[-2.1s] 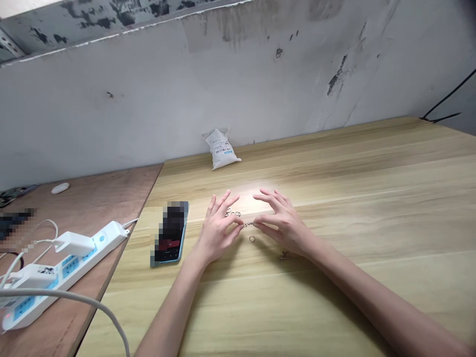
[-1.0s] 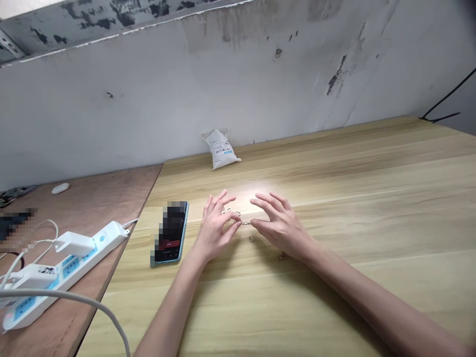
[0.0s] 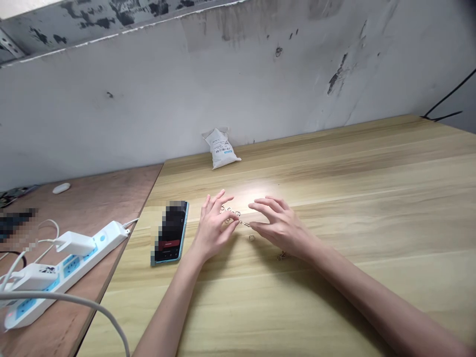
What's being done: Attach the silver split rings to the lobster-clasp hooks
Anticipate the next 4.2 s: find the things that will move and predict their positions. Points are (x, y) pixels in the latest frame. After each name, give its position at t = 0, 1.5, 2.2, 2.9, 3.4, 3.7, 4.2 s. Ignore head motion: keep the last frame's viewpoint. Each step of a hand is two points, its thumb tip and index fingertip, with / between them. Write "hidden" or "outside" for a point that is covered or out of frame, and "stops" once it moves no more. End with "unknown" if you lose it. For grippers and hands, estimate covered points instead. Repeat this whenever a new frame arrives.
left hand: (235, 220)/(237, 223) (249, 226)/(249, 228) (248, 225)/(250, 225) (245, 225)/(247, 228) (247, 226)/(247, 229) (245, 223)/(245, 228) (246, 223)/(250, 227)

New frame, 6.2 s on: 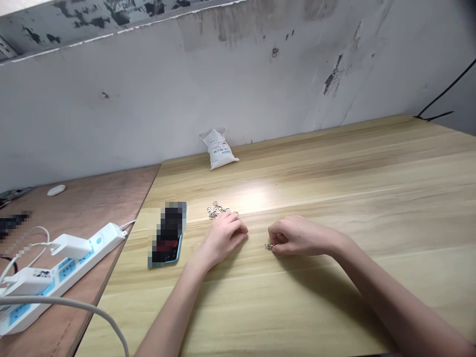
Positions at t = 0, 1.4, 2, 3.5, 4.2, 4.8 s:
silver lobster clasp: (269, 246) (243, 226) (246, 220) stops
left hand: (247, 233)/(246, 235) (242, 224)/(246, 223) (241, 222)/(243, 222) (243, 221)/(245, 222) (246, 222)/(246, 218) (246, 226)/(247, 227)
right hand: (279, 247)/(284, 251) (246, 229)/(243, 233) (251, 221)/(244, 224) (246, 229)/(245, 223) (248, 224)/(244, 223) (249, 227)/(245, 226)

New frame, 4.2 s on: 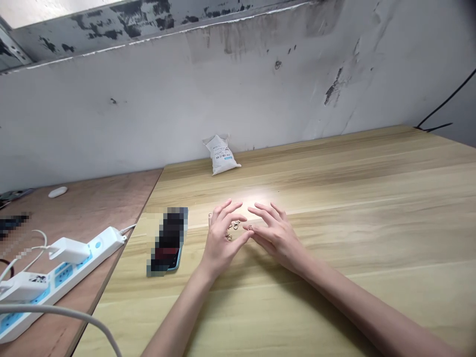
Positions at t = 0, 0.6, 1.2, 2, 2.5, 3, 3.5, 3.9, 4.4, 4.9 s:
silver split ring: hidden hidden hidden hidden hidden (244, 227) (246, 232) (244, 240) (245, 246) (245, 246)
left hand: (248, 230)/(248, 225) (248, 233)/(249, 235) (243, 228)/(246, 233) (247, 232)/(252, 233) (243, 232)/(246, 235) (241, 227)/(244, 230) (242, 230)/(246, 234) (243, 239)/(245, 240) (233, 226)/(238, 223) (238, 221)/(243, 219)
right hand: (250, 232)/(246, 230) (252, 234)/(247, 234) (252, 234)/(247, 240) (254, 231)/(253, 236) (254, 231)/(255, 238) (252, 235)/(246, 229) (255, 234)/(258, 237) (251, 242)/(244, 248) (270, 214)/(267, 220) (264, 218)/(260, 222)

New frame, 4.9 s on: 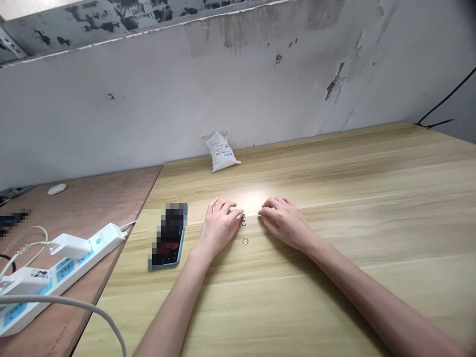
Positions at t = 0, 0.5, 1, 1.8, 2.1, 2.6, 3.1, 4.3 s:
silver lobster clasp: (242, 219) (246, 221) (249, 231) (258, 230) (255, 227) (247, 225) (249, 224) hidden
silver split ring: hidden hidden hidden hidden hidden (245, 224) (244, 224) (244, 234)
left hand: (238, 217)/(243, 215) (241, 220)/(242, 222) (247, 223)/(251, 229) (249, 232)/(257, 233) (247, 227)/(250, 232) (242, 223)/(244, 226) (239, 222)/(241, 226) (242, 230)/(243, 233)
right hand: (264, 214)/(260, 218) (255, 221)/(252, 218) (252, 228)/(249, 234) (259, 231)/(272, 243) (254, 226)/(263, 239) (252, 229)/(251, 228) (253, 223)/(250, 226) (253, 242)/(242, 243)

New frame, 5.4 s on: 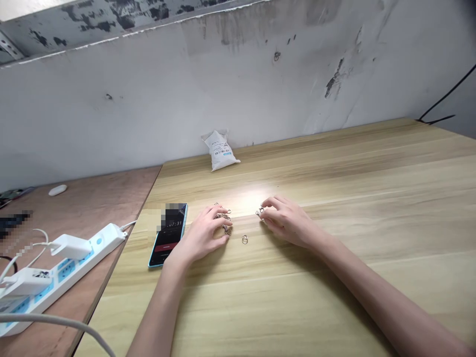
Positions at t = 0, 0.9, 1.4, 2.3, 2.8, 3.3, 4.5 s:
silver lobster clasp: (227, 229) (250, 235) (251, 230) (253, 228) (249, 227) (246, 230) (262, 215)
left hand: (227, 233)/(233, 230) (247, 233)/(250, 234) (248, 231)/(252, 233) (246, 230)/(255, 231) (242, 225)/(245, 228) (241, 223)/(244, 225) (237, 233)/(238, 238)
right hand: (266, 217)/(264, 222) (249, 238)/(250, 242) (252, 226)/(255, 237) (252, 225)/(257, 237) (253, 226)/(255, 234) (250, 231)/(246, 224) (267, 208)/(265, 208)

